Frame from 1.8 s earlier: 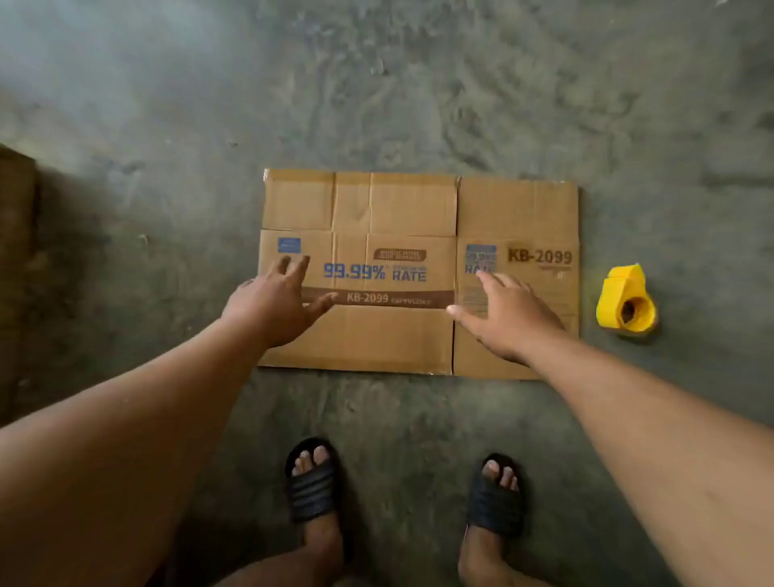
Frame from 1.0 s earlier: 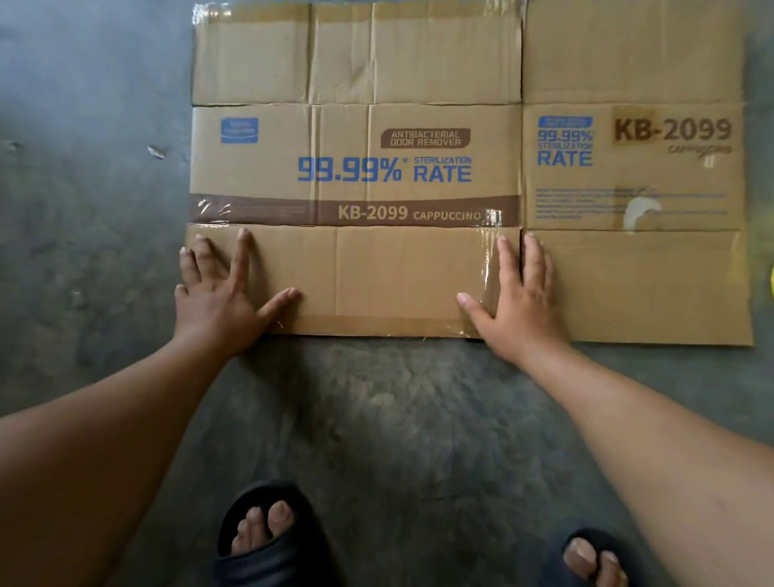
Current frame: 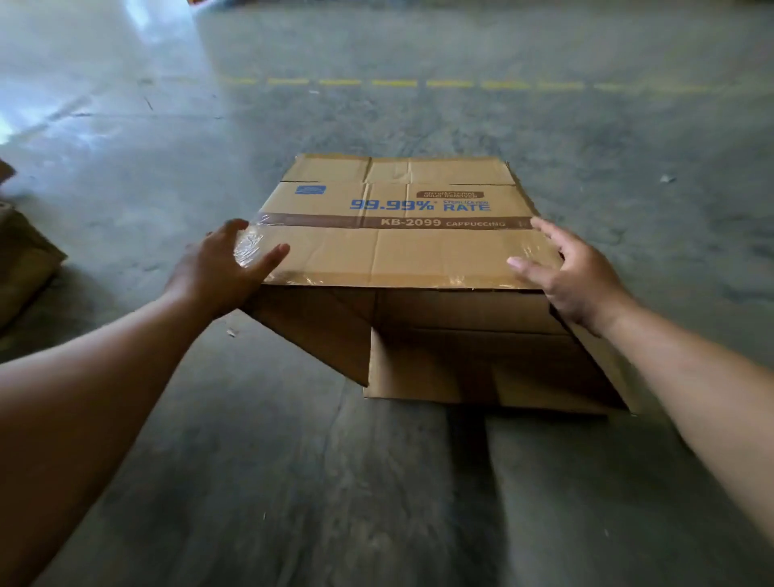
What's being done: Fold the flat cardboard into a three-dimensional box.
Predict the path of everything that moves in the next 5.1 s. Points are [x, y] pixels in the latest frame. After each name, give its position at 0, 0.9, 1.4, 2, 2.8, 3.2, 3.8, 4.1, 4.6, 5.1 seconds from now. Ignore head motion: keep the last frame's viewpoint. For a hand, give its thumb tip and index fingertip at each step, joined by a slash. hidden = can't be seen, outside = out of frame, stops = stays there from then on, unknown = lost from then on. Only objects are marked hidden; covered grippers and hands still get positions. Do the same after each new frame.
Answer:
brown cardboard box: [423, 278] [472, 255] [489, 258] [479, 265] [478, 261] [496, 137] [501, 246] [505, 242] [471, 239] [458, 249]
left hand: [286, 247]/[248, 227] [367, 251]/[332, 228] [376, 265]/[339, 237] [320, 318]/[323, 309] [321, 295]/[321, 295] [281, 100]/[264, 108] [288, 104]/[282, 132] [329, 101]/[310, 129] [337, 107]/[341, 109] [398, 212]/[353, 165]
right hand: [509, 260]/[529, 217] [606, 269]/[626, 232] [628, 282]/[642, 259] [617, 331]/[624, 328] [611, 329]/[610, 332] [739, 96]/[752, 114] [729, 105]/[716, 119] [711, 125]/[711, 136] [421, 58]/[438, 13] [418, 90]/[447, 44]

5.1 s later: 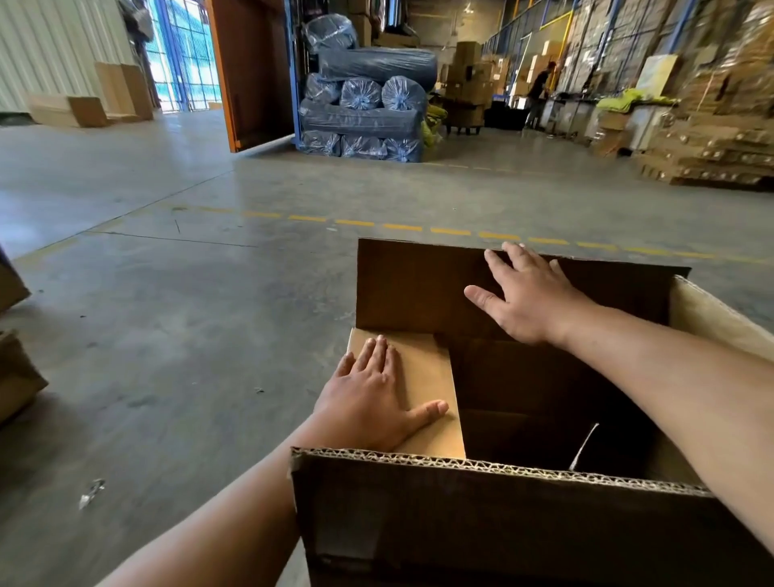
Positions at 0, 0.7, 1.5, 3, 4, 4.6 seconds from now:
brown cardboard box: [514, 454] [538, 457] [595, 471] [668, 556] [539, 493] [559, 504]
left hand: [446, 405]/[392, 338] [439, 427]/[396, 350] [595, 292]/[562, 244] [664, 468]/[572, 320] [497, 440]/[458, 381] [495, 430]/[453, 340]
right hand: [468, 287]/[489, 246] [546, 302]/[561, 254] [696, 372]/[653, 335] [764, 488]/[609, 344] [556, 430]/[563, 387] [539, 301]/[554, 257]

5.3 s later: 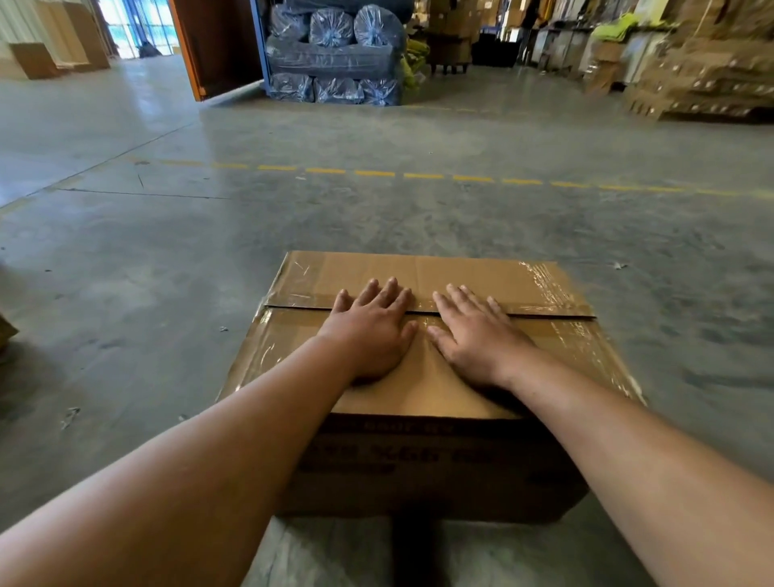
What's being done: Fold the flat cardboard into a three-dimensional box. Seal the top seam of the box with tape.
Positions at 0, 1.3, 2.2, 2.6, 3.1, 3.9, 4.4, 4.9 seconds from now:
yellow tape dispenser: [694, 510] [694, 510] [704, 431] [607, 269] [366, 266] [340, 267] [335, 266] [342, 275]
left hand: [416, 319]/[407, 284] [615, 349]/[585, 301] [620, 351]/[586, 308] [482, 330]/[468, 288] [294, 258]/[323, 272] [306, 257]/[316, 270] [285, 252]/[287, 265] [226, 277]/[227, 291]
right hand: [428, 323]/[435, 286] [655, 407]/[653, 404] [717, 426]/[704, 410] [606, 282]/[603, 238] [367, 274]/[362, 231] [339, 264]/[338, 222] [332, 266]/[327, 226] [342, 271]/[329, 240]

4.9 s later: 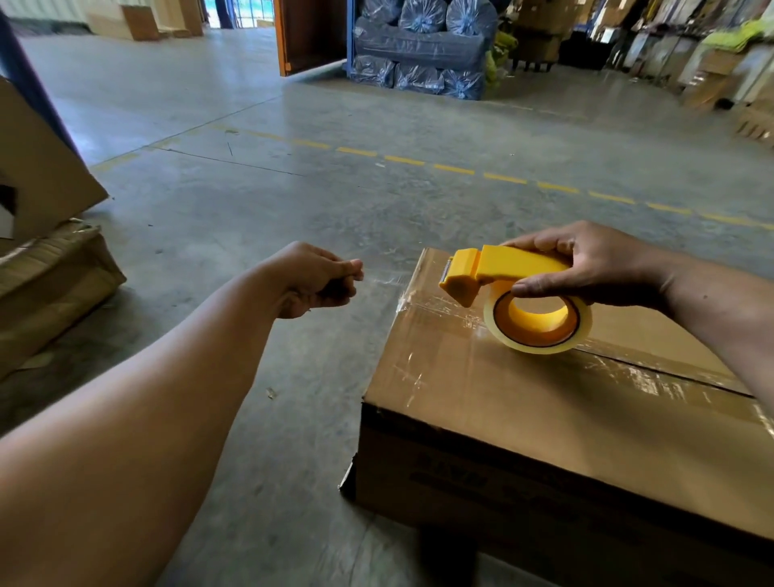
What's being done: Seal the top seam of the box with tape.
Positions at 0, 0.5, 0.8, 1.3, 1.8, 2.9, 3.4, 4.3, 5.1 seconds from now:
yellow tape dispenser: [524, 294] [521, 293] [519, 295] [516, 296] [523, 299] outside outside outside outside
left hand: [361, 268]/[357, 283] [372, 288]/[372, 301] [372, 293]/[374, 306] [388, 316]/[389, 330] [395, 270]/[386, 260] [490, 353]/[445, 279] [603, 399]/[539, 305] [634, 409]/[563, 308] [773, 460]/[671, 338]
right hand: [519, 289]/[495, 249] [516, 287]/[496, 250] [516, 291]/[493, 252] [511, 292]/[490, 256] [512, 292]/[489, 251] [710, 352]/[648, 286] [713, 355]/[646, 286] [753, 362]/[703, 301] outside

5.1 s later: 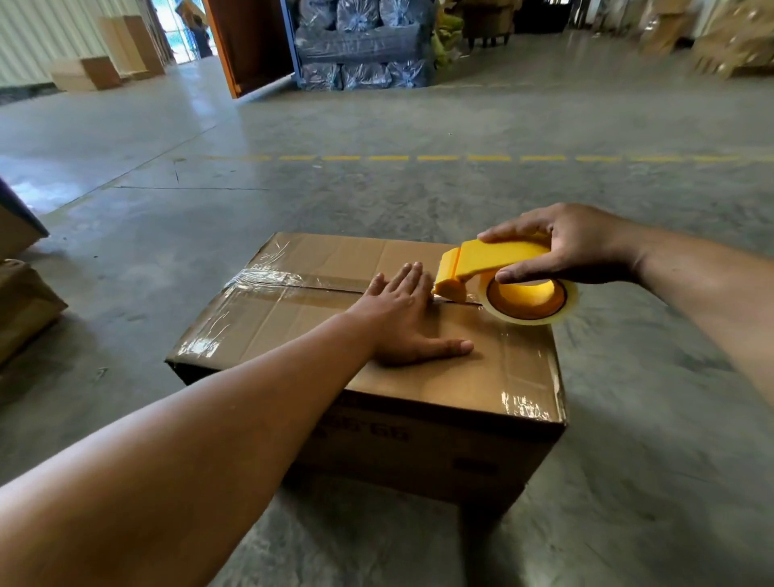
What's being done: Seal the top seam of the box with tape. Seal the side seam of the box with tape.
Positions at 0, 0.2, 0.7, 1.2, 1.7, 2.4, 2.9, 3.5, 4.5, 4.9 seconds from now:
yellow tape dispenser: [512, 278] [521, 280] [607, 301] [612, 300] [641, 309] [663, 332] [630, 345] [635, 379] [537, 276] [471, 281]
left hand: [467, 345]/[430, 267] [471, 342]/[436, 267] [469, 341]/[438, 270] [493, 342]/[448, 267] [558, 362]/[520, 278] [576, 375]/[547, 282] [579, 373]/[548, 283] [580, 371]/[547, 283] [459, 222]/[484, 281] [416, 254]/[434, 283]
right hand: [500, 277]/[475, 236] [510, 278]/[485, 237] [601, 306]/[573, 263] [613, 303]/[573, 256] [643, 314]/[607, 268] [671, 341]/[633, 285] [627, 346]/[598, 302] [631, 383]/[604, 339] [537, 282]/[531, 226] [470, 287]/[469, 232]

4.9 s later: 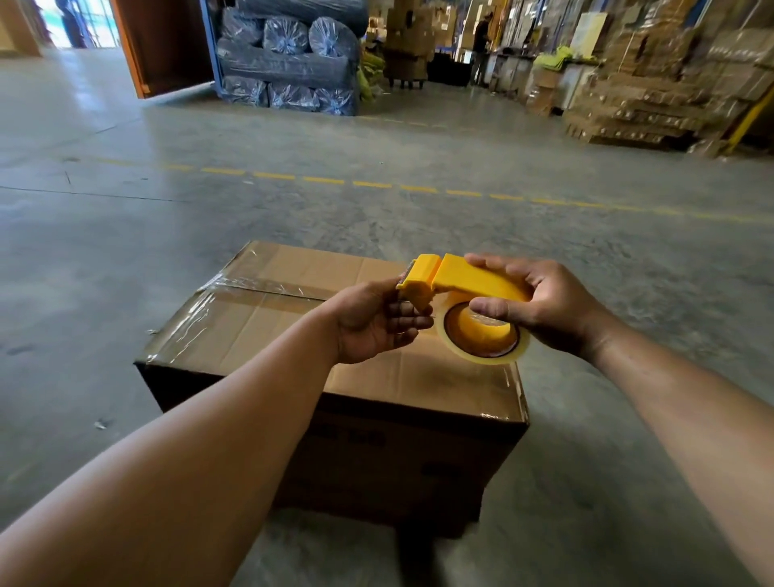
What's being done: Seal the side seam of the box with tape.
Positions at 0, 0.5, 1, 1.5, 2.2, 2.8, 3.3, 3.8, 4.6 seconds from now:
yellow tape dispenser: [469, 304] [448, 308] [479, 274] [486, 285] [495, 298] [495, 297] [490, 297] [493, 321] [490, 343]
left hand: [406, 278]/[426, 306] [385, 283]/[395, 292] [443, 254]/[450, 258] [472, 261]/[471, 265] [475, 266]/[474, 269] [472, 270]/[469, 275] [478, 269]/[470, 281] [481, 273]/[472, 283] [485, 310]/[498, 296]
right hand: [472, 309]/[464, 260] [446, 312]/[443, 263] [465, 270]/[501, 243] [471, 276]/[517, 261] [478, 283]/[528, 270] [478, 279]/[526, 268] [477, 281]/[519, 271] [480, 305]/[523, 295] [474, 323]/[522, 323]

